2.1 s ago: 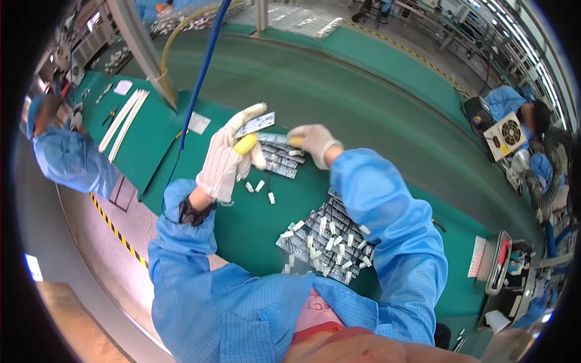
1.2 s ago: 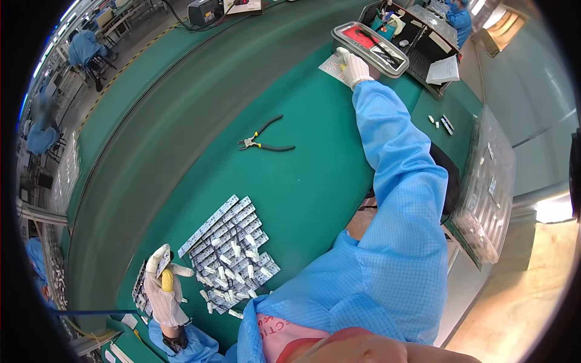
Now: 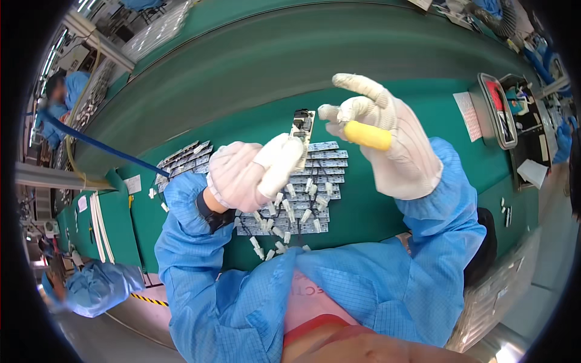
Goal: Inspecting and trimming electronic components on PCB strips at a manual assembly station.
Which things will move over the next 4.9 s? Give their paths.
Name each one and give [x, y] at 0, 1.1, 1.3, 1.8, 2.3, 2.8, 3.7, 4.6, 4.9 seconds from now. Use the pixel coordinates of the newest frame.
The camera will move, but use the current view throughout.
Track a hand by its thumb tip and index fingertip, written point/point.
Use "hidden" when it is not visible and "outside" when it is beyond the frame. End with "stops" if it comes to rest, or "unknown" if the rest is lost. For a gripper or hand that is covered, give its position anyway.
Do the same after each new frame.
LED circuit board strip: [300, 136] [303, 132] [296, 152] [528, 187] hidden hidden hidden hidden hidden
LED circuit board strip with wired connectors: [298, 152] [298, 152] [298, 152] [298, 152] [298, 152] [281, 150] [266, 146] [270, 136] [268, 138]
left hand: [273, 165]/[295, 144] [274, 165]/[293, 143] [288, 162]/[282, 141] [238, 131]/[246, 124] [243, 170]/[255, 160] [246, 171]/[253, 166] [226, 157]/[246, 143] [236, 177]/[227, 141] [229, 178]/[220, 138]
right hand: [347, 132]/[340, 86] [322, 115]/[296, 76] [313, 167]/[312, 143] [529, 201]/[527, 183] [528, 154]/[526, 154] [315, 150]/[313, 139] [318, 121]/[313, 113] [346, 104]/[335, 95] [344, 105]/[345, 85]

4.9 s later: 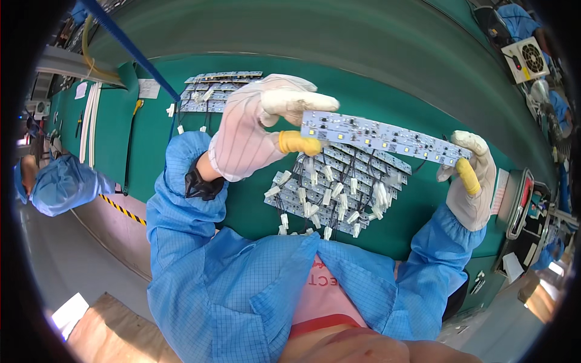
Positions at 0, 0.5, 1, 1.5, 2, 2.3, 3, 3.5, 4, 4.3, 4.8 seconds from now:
LED circuit board strip with wired connectors: [386, 138] [384, 137] [385, 138] [386, 132] [375, 126] [378, 118] [377, 115] [374, 131] [376, 115] [373, 114] [375, 126]
left hand: [319, 158]/[322, 98] [309, 142]/[320, 90] [302, 119]/[307, 80] [299, 89]/[302, 68] [302, 123]/[308, 81] [312, 117]/[315, 75] [303, 114]/[308, 76] [299, 86]/[310, 64] [294, 89]/[300, 58] [302, 114]/[311, 78] [286, 81]/[296, 72]
right hand: [470, 161]/[461, 127] [465, 175]/[461, 142] [464, 180]/[452, 145] [464, 192]/[448, 145] [468, 171]/[446, 129] [460, 164]/[448, 127] [474, 170]/[447, 124] [457, 210]/[439, 153] [468, 176]/[449, 135] [460, 146]/[436, 118] [482, 180]/[435, 158]

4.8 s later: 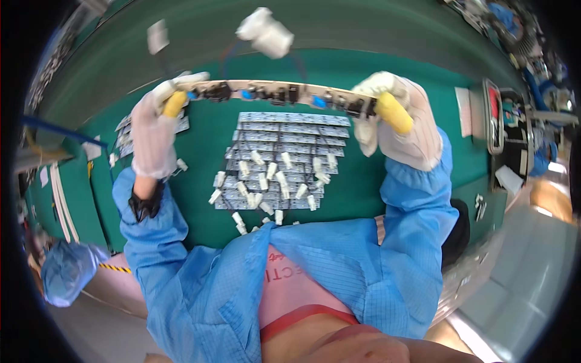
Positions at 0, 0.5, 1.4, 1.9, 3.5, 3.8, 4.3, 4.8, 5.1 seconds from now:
LED circuit board strip with wired connectors: [280, 93] [272, 84] [152, 92] [176, 166] [143, 97] stops
LED circuit board strip with wired connectors: [294, 118] [294, 118] [297, 135] [294, 150] [273, 99] [266, 101] [263, 100] [272, 101] [277, 93]
left hand: [181, 92]/[190, 79] [177, 111]/[190, 83] [112, 101]/[111, 89] [115, 207]/[115, 209] [233, 139]/[220, 97] [226, 145]/[213, 98] [209, 134]/[199, 95] [202, 124]/[193, 83] [186, 98]/[188, 74]
right hand: [411, 98]/[351, 98] [396, 79]/[358, 73] [355, 122]/[353, 106] [353, 132]/[360, 119] [379, 69]/[360, 65] [389, 78]/[365, 68] [402, 98]/[365, 69] [380, 107]/[366, 78] [378, 120]/[359, 78]

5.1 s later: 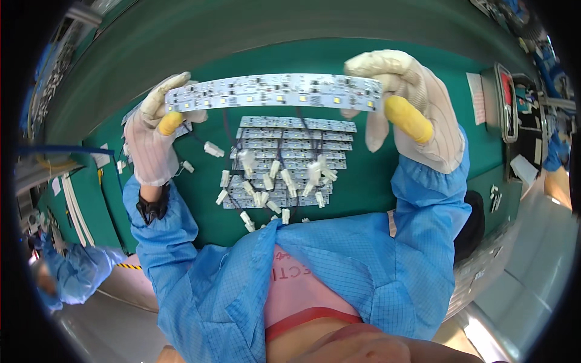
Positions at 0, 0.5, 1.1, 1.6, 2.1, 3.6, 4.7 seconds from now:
LED circuit board strip with wired connectors: [272, 90] [274, 93] [266, 95] [249, 91] [260, 82] [248, 77] hidden
stack of LED circuit board strips: [133, 132] [133, 132] [133, 132] [133, 132] [133, 132] [133, 132] [148, 56]
left hand: [182, 103]/[184, 78] [170, 99]/[187, 80] [176, 111]/[184, 76] [185, 126]/[180, 82] [194, 106]/[184, 74] [167, 95]/[183, 61] [156, 78]/[120, 56]
right hand: [380, 112]/[358, 67] [397, 128]/[354, 72] [396, 110]/[362, 68] [395, 98]/[360, 50] [380, 91]/[360, 55] [346, 76]/[332, 43] [382, 65]/[342, 37]

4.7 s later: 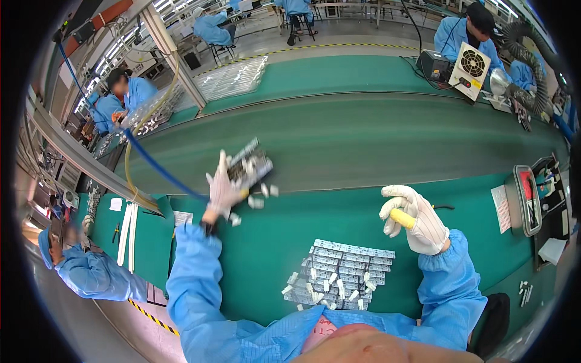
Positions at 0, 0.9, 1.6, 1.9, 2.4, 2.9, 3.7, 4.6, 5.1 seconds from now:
stack of LED circuit board strips: [248, 167] [215, 170] stops
LED circuit board strip with wired connectors: [355, 249] [348, 247] [337, 240] [334, 242] [331, 243] [330, 244] [344, 237] [319, 247] [320, 240]
left hand: [248, 185]/[222, 152] [280, 229]/[277, 204] [303, 261]/[297, 230] [301, 264]/[295, 228] [294, 261]/[290, 226] [293, 257]/[292, 224] [280, 226]/[282, 208] [291, 262]/[289, 226] [286, 244]/[283, 215]
right hand: [406, 216]/[388, 193] [382, 253]/[377, 239] [408, 224]/[396, 206] [411, 226]/[402, 210] [411, 226]/[404, 208] [415, 242]/[404, 211] [409, 257]/[388, 231] [407, 222]/[398, 207] [402, 235]/[396, 213]

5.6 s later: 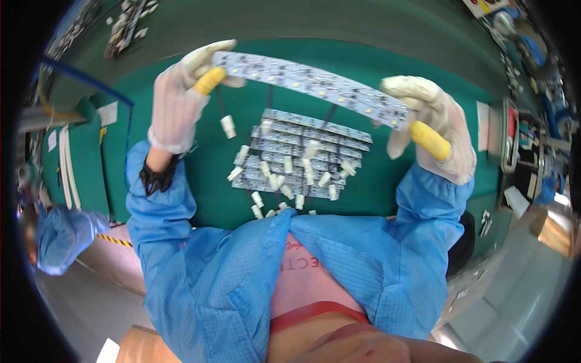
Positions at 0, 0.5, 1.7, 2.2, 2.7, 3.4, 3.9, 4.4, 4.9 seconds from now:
LED circuit board strip with wired connectors: [311, 82] [306, 72] [265, 80] [162, 102] stops
LED circuit board strip with wired connectors: [318, 124] [318, 124] [318, 124] [323, 119] [308, 110] [309, 112] [317, 116] [316, 109] [304, 117]
left hand: [223, 68]/[229, 42] [222, 84]/[247, 60] [178, 59]/[220, 41] [143, 93]/[143, 80] [250, 138]/[246, 88] [244, 135]/[238, 94] [216, 125]/[214, 83] [217, 104]/[214, 75] [247, 153]/[233, 105]
right hand: [420, 126]/[387, 82] [424, 71]/[390, 61] [374, 120]/[360, 78] [371, 135]/[374, 120] [424, 125]/[406, 78] [434, 132]/[407, 88] [414, 140]/[399, 105] [426, 143]/[398, 99] [421, 118]/[395, 80]

